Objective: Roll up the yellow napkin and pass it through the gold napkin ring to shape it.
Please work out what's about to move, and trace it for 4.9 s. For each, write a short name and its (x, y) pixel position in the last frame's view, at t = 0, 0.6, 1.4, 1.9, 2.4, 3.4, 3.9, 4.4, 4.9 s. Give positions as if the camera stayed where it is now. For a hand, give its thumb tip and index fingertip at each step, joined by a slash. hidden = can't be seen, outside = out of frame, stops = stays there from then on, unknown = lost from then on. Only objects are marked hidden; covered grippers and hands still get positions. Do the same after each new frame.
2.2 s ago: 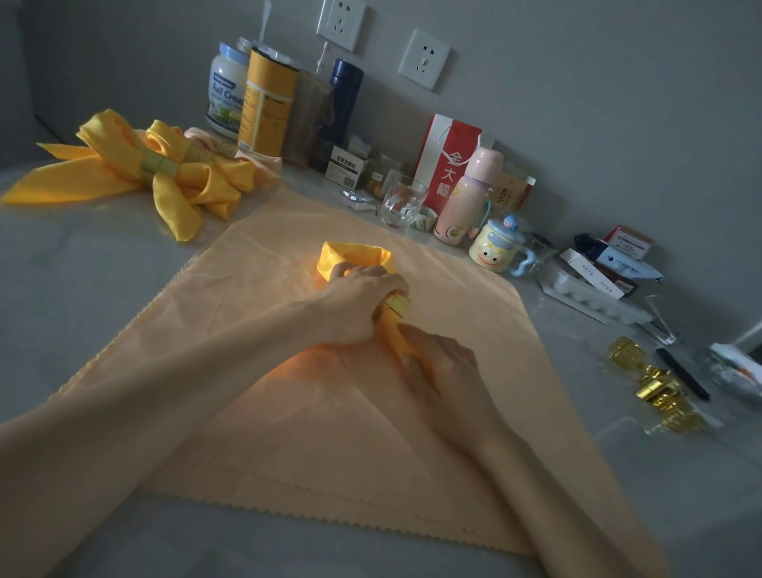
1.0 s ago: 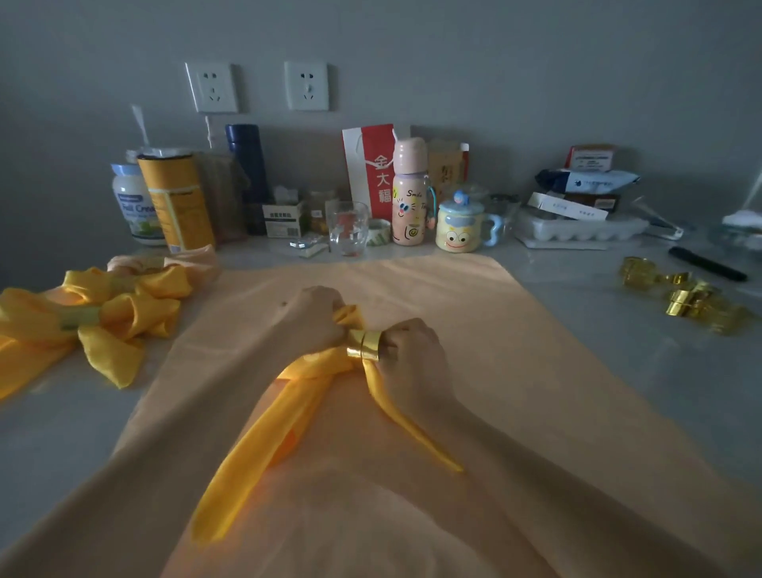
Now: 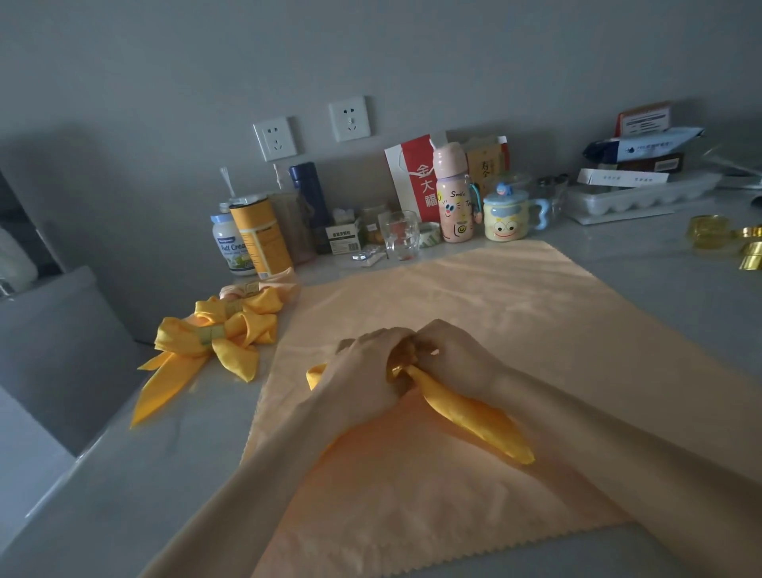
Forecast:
yellow satin napkin: (419, 381) (382, 373) (387, 357) (366, 360) (372, 383) (377, 390) (363, 380) (371, 390) (347, 368)
gold napkin ring: (402, 362) (371, 362) (387, 341) (362, 340) (368, 372) (362, 386) (357, 373) (361, 380) (331, 367)
left hand: (418, 372)/(421, 327) (365, 390)/(328, 319) (357, 340)/(360, 368) (374, 347)/(371, 343) (376, 394)/(375, 372) (359, 371)/(360, 385) (350, 370)/(341, 366) (355, 384)/(335, 366) (324, 364)/(325, 363)
right hand: (407, 354)/(416, 366) (406, 340)/(405, 348) (411, 334)/(405, 331) (385, 341)/(382, 316) (415, 348)/(405, 338) (393, 364)/(382, 349) (382, 383)/(373, 365) (385, 347)/(381, 351) (403, 306)/(405, 340)

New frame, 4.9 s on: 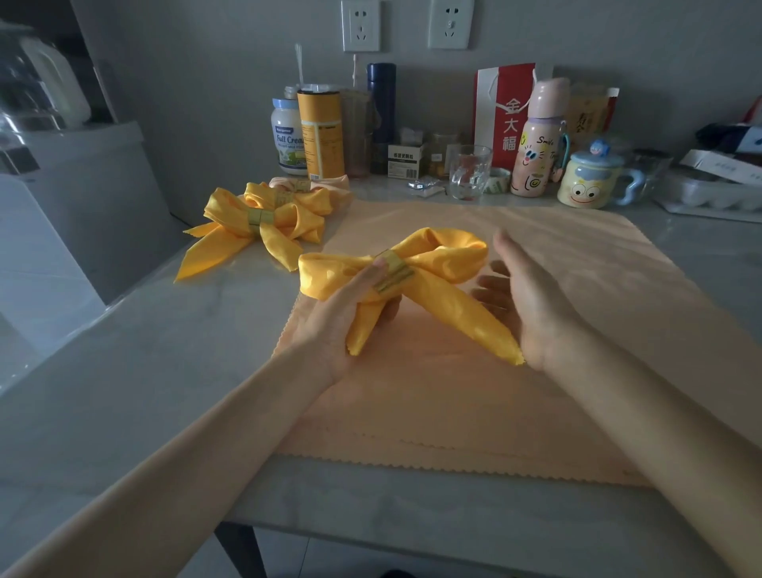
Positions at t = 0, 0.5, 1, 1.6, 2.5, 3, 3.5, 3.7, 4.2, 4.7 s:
yellow satin napkin: (407, 277) (418, 268) (388, 261) (420, 284) (388, 277) (220, 263) (240, 246) (241, 248) (234, 253) (234, 249)
gold napkin ring: (392, 272) (406, 264) (389, 253) (417, 271) (385, 266) (211, 257) (233, 236) stops
left hand: (393, 262)/(381, 269) (406, 265)/(408, 280) (394, 250)/(390, 258) (409, 280)/(398, 265) (383, 279)/(377, 275) (196, 251)/(185, 273) (191, 258)/(202, 260) (200, 259)/(207, 262) (261, 267)/(213, 259) (202, 271)/(211, 267)
right hand: (487, 228)/(469, 268) (376, 318)/(381, 346) (395, 279)/(420, 307) (445, 270)/(449, 254) (398, 287)/(400, 277) (221, 265)/(239, 257) (253, 246)/(274, 247) (255, 256)/(273, 260) (280, 262)/(269, 252) (278, 276)/(278, 232)

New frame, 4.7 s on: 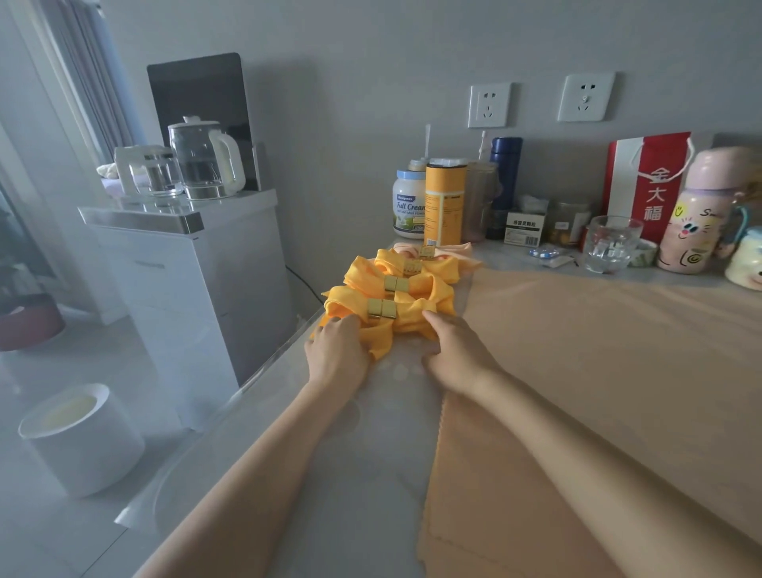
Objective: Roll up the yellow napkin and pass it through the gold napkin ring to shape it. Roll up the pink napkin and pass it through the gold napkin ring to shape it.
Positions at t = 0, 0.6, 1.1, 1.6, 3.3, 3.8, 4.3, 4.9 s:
pink satin napkin: (607, 387) (607, 387) (607, 387) (607, 387) (615, 398) (587, 411) (543, 413) (530, 445)
left hand: (348, 339)/(354, 335) (358, 336)/(361, 323) (580, 393)/(529, 366) outside outside unknown
right hand: (424, 352)/(422, 304) (421, 364)/(407, 324) (589, 394)/(567, 368) outside outside outside (753, 385)/(758, 335) (755, 491)/(657, 404)

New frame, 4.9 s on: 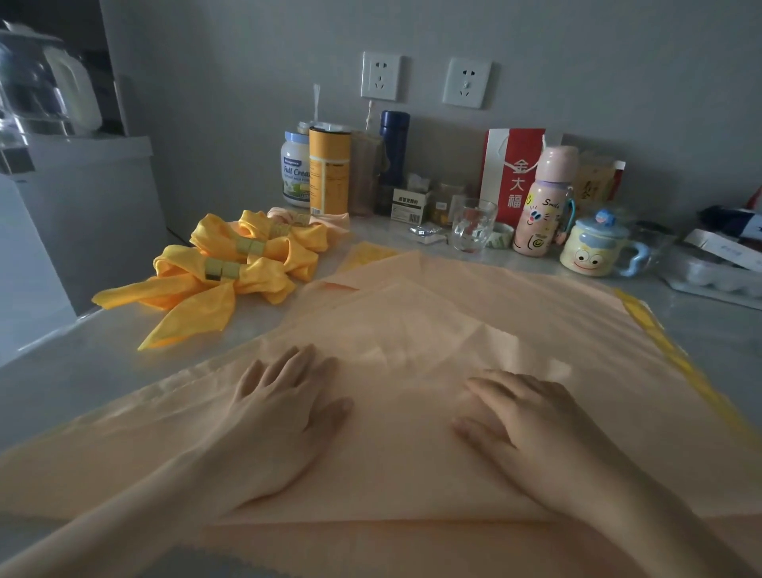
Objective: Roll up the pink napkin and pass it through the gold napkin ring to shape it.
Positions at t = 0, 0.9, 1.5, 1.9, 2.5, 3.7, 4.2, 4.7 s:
pink satin napkin: (399, 411) (409, 389) (462, 384) (458, 391) (453, 392) (455, 389) (456, 387) (445, 380)
left hand: (340, 404)/(342, 337) (344, 368)/(341, 330) (434, 407)/(416, 343) (421, 446)/(410, 361) (414, 460)/(403, 369) (429, 453)/(411, 363) (376, 430)/(378, 357) (189, 538)/(227, 382)
right hand: (466, 427)/(449, 361) (575, 385)/(619, 388) (665, 391)/(692, 416) (659, 410)/(677, 397) (667, 406)/(662, 400) (669, 389)/(684, 400) (401, 451)/(379, 385) (407, 467)/(378, 389)

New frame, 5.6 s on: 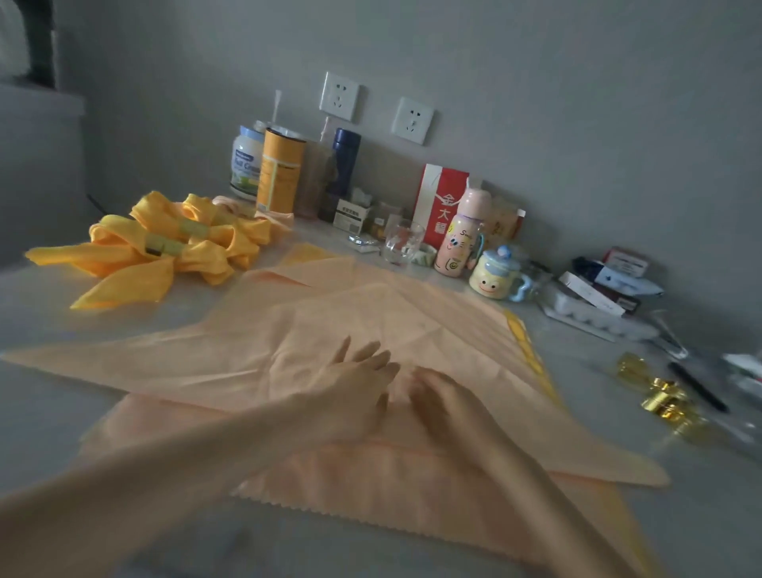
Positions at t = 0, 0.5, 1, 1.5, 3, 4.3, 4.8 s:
pink satin napkin: (357, 375) (391, 377) (381, 378) (369, 374) (364, 375) (367, 368) (372, 367)
left hand: (392, 385)/(404, 351) (432, 434)/(407, 362) (446, 435)/(419, 358) (344, 308)/(349, 297) (342, 295)/(354, 288) (376, 304)/(382, 294) (373, 302)/(378, 291)
right hand: (410, 384)/(404, 361) (474, 429)/(475, 387) (587, 422)/(587, 378) (450, 338)/(435, 326) (427, 320)/(417, 311) (376, 312)/(370, 297) (413, 319)/(401, 302)

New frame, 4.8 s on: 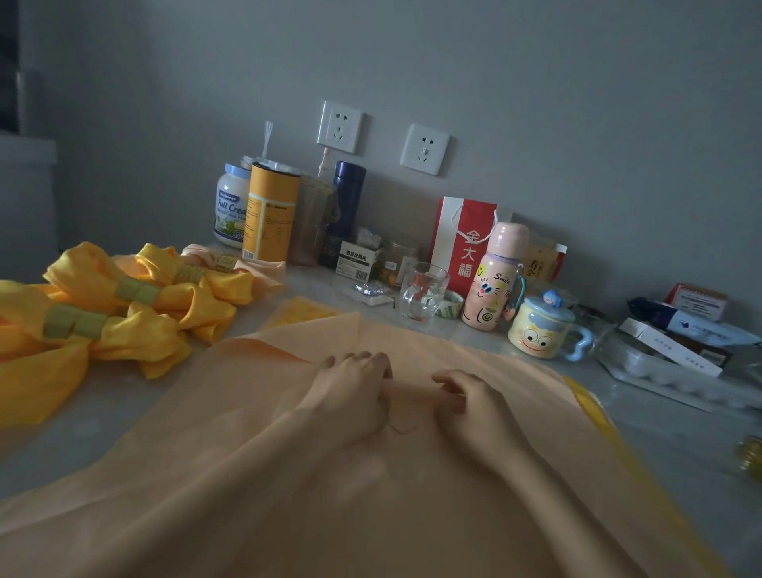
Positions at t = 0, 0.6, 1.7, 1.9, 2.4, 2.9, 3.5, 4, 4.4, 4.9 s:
pink satin napkin: (387, 489) (375, 495) (372, 514) (371, 516) (370, 535) (369, 542) (378, 557) (355, 560) outside outside
left hand: (385, 386)/(391, 366) (379, 387)/(383, 374) (379, 405)/(387, 387) (377, 402)/(383, 396) (390, 391)/(373, 407) (382, 409)/(376, 381) (390, 408)/(390, 412) (360, 423)/(374, 397) (401, 444)/(377, 428) (390, 434)/(383, 409)
right hand: (444, 407)/(424, 379) (447, 425)/(425, 426) (410, 417)/(397, 392) (411, 418)/(396, 408) (413, 423)/(411, 432) (390, 412)/(389, 383) (426, 426)/(417, 408) (434, 449)/(423, 438) (465, 486)/(443, 471) (392, 459)/(387, 418)

